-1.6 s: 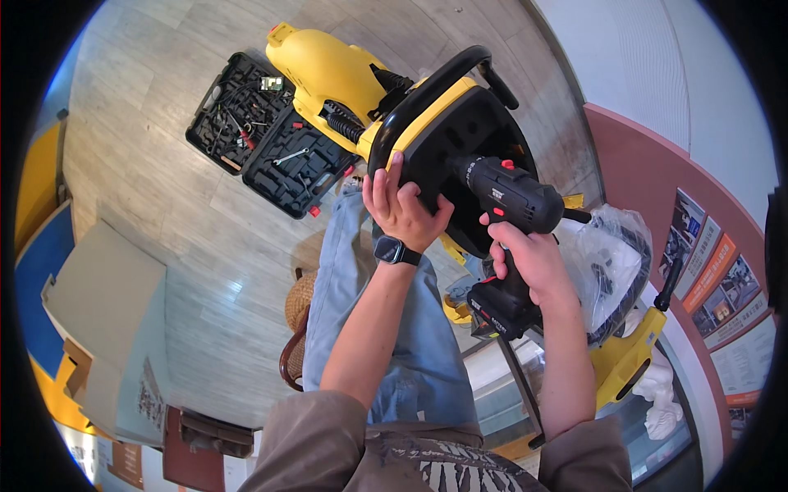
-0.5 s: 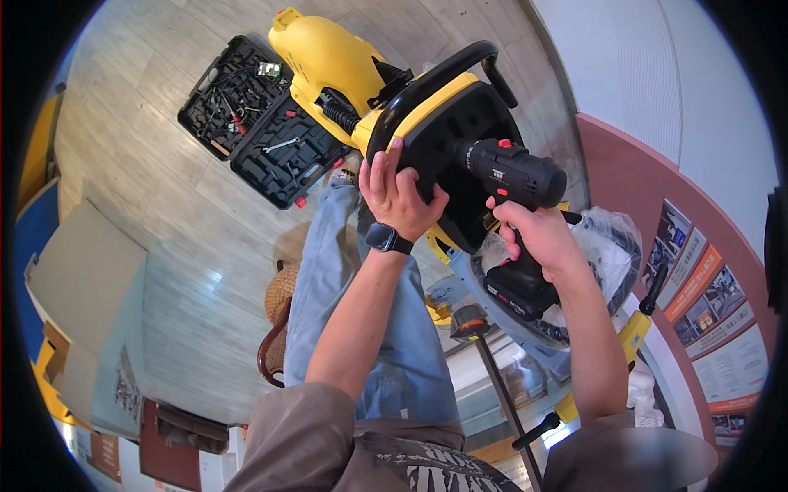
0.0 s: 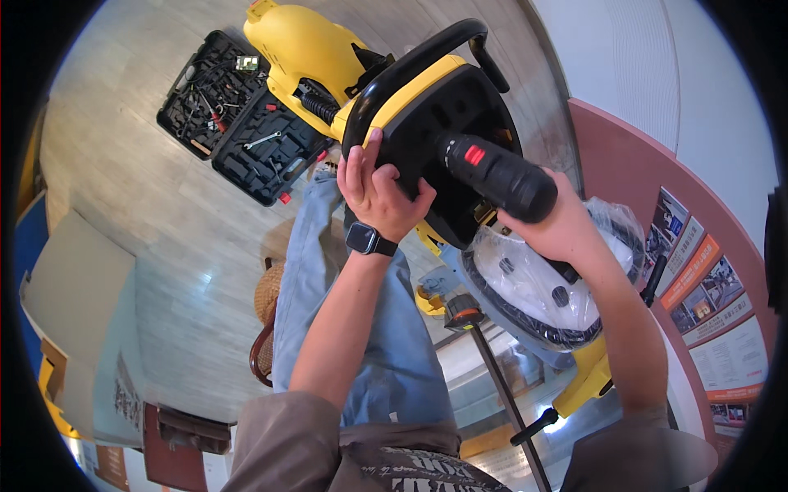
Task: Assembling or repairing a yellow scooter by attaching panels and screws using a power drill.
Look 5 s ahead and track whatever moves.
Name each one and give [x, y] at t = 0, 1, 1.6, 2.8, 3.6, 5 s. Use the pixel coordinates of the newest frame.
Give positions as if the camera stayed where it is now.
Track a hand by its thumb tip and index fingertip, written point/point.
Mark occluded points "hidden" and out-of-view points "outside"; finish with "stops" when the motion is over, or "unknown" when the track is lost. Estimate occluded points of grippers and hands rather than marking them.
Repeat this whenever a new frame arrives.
black cordless power drill: [507, 182] [569, 154] [558, 153] [551, 141] [556, 142] [577, 143]
left hand: [411, 179]/[394, 173] [408, 184]/[386, 184] [409, 185]/[388, 187] [408, 187]/[390, 187] [407, 186]/[391, 184] [458, 116]/[455, 108]
right hand: [506, 211]/[508, 176] [561, 193]/[557, 173] [549, 195]/[547, 175] [556, 175]/[546, 145] [559, 181]/[559, 146] [576, 187]/[572, 157]

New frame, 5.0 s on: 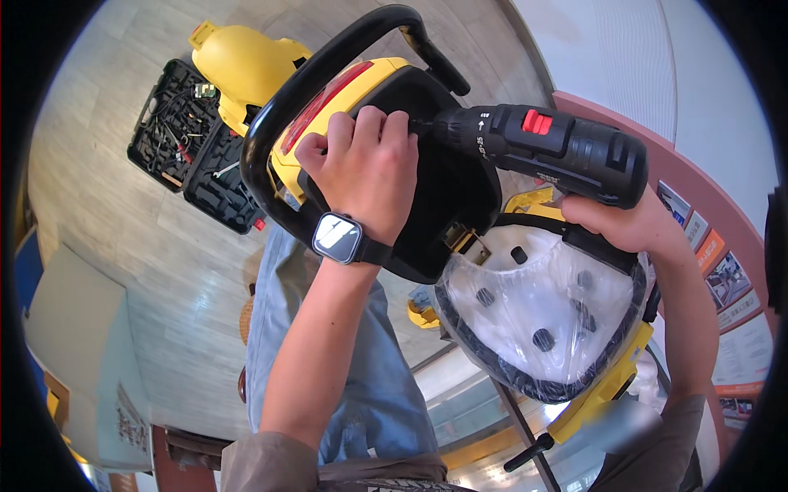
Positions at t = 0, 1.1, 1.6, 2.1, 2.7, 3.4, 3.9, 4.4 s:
black cordless power drill: [560, 154] [574, 198] [483, 186] [497, 172] [477, 167] [486, 179] [488, 185] [505, 177]
left hand: [406, 134]/[400, 125] [352, 212]/[336, 184] [357, 209]/[351, 209] [360, 210]/[357, 212] [360, 210]/[356, 214] [367, 213]/[362, 215] [366, 209]/[361, 209] [369, 177]/[360, 164]
right hand: [561, 213]/[555, 172] [584, 253]/[592, 200] [487, 241]/[491, 197] [502, 227]/[490, 196] [477, 228]/[472, 194] [495, 238]/[497, 200] [493, 242]/[495, 204] [505, 241]/[505, 195]

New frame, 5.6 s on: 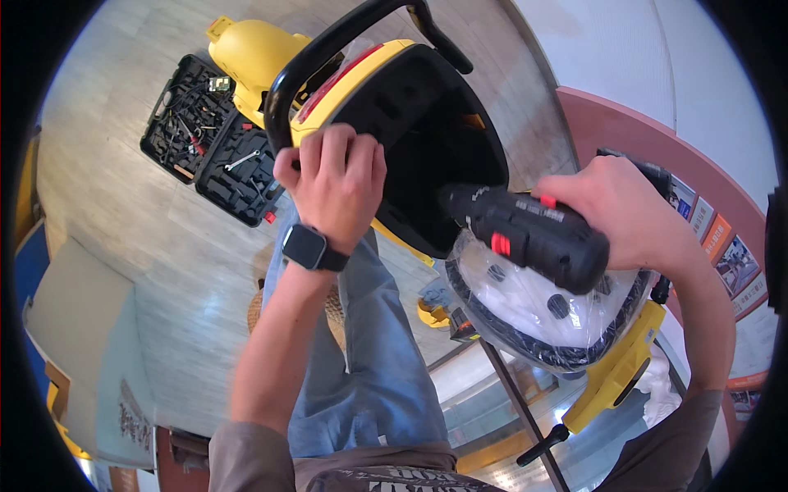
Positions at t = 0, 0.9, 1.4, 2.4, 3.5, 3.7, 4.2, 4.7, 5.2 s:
black cordless power drill: [537, 229] [495, 134] [484, 124] [487, 100] [504, 107] [507, 108] [498, 113] [499, 104] [507, 110]
left hand: [365, 151]/[366, 145] [372, 202]/[383, 174] [371, 201]/[380, 173] [374, 173]/[372, 154] [376, 144]/[363, 136] [376, 144]/[363, 136] [374, 145]/[360, 136] [375, 145]/[365, 134] [374, 147]/[366, 139]
right hand: [568, 255]/[549, 213] [515, 181]/[510, 142] [500, 168]/[492, 130] [514, 148]/[489, 140] [525, 157]/[496, 148] [526, 155]/[501, 144] [514, 158]/[491, 146] [521, 152]/[493, 144] [527, 159]/[497, 149]

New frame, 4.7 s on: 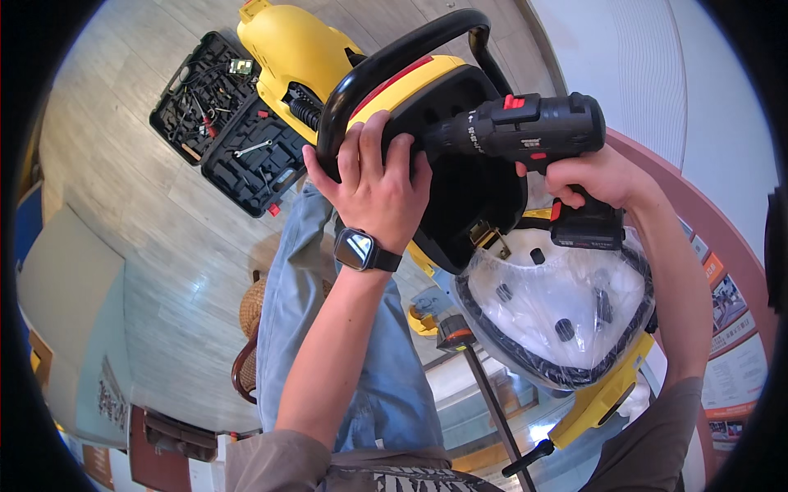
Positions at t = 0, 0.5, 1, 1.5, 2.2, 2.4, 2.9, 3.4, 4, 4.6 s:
black cordless power drill: [542, 139] [547, 145] [523, 168] [530, 164] [536, 168] [528, 177] [516, 171] [545, 140] [555, 148] [565, 245]
left hand: [414, 158]/[407, 145] [412, 160]/[408, 151] [411, 163]/[405, 148] [414, 161]/[404, 150] [411, 161]/[401, 149] [414, 163]/[403, 158] [412, 164]/[401, 154] [413, 160]/[412, 146] [415, 163]/[413, 158] [436, 255]/[439, 240]
right hand: [556, 188]/[529, 175] [560, 194]/[532, 180] [533, 208]/[522, 178] [540, 201]/[524, 177] [543, 213]/[525, 191] [534, 217]/[529, 185] [533, 209]/[524, 174] [561, 186]/[534, 177] [570, 195]/[538, 178] [602, 251]/[581, 232]

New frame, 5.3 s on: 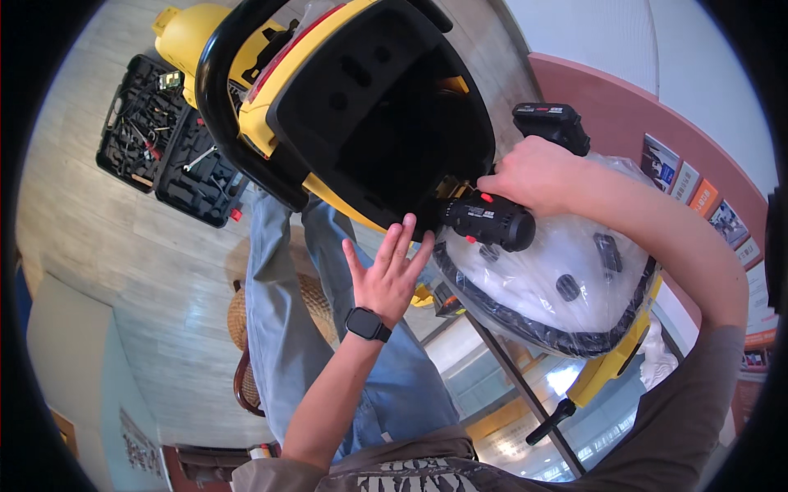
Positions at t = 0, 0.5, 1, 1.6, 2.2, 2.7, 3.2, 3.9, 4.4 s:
black cordless power drill: [492, 212] [495, 217] [496, 219] [488, 222] [502, 224] [499, 224] [494, 221] [498, 223] [498, 228]

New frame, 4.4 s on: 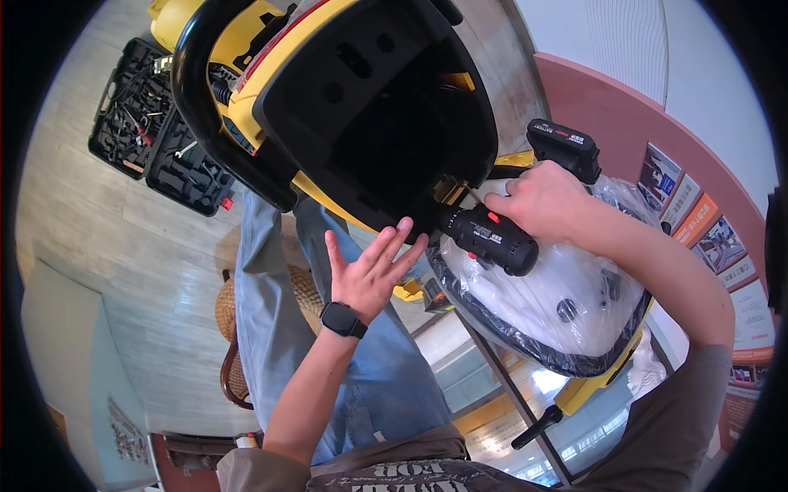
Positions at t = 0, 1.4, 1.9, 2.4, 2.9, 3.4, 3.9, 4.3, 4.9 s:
black cordless power drill: [495, 231] [493, 227] [500, 225] [492, 228] [491, 227] [506, 228] [525, 203] [521, 199] [519, 195]
left hand: [373, 257]/[424, 238] [367, 256]/[424, 239] [369, 256]/[424, 238] [413, 220]/[414, 221] [426, 195]/[426, 196] [427, 191]/[430, 190] [430, 191]/[432, 192] [431, 193]/[431, 195] [472, 251]/[461, 233]
right hand: [524, 219]/[502, 204] [523, 217]/[503, 201] [527, 212]/[504, 198] [524, 214]/[508, 202] [523, 212]/[509, 203] [537, 210]/[521, 203] [562, 193]/[554, 187] [555, 191]/[543, 178] [546, 182]/[537, 174]

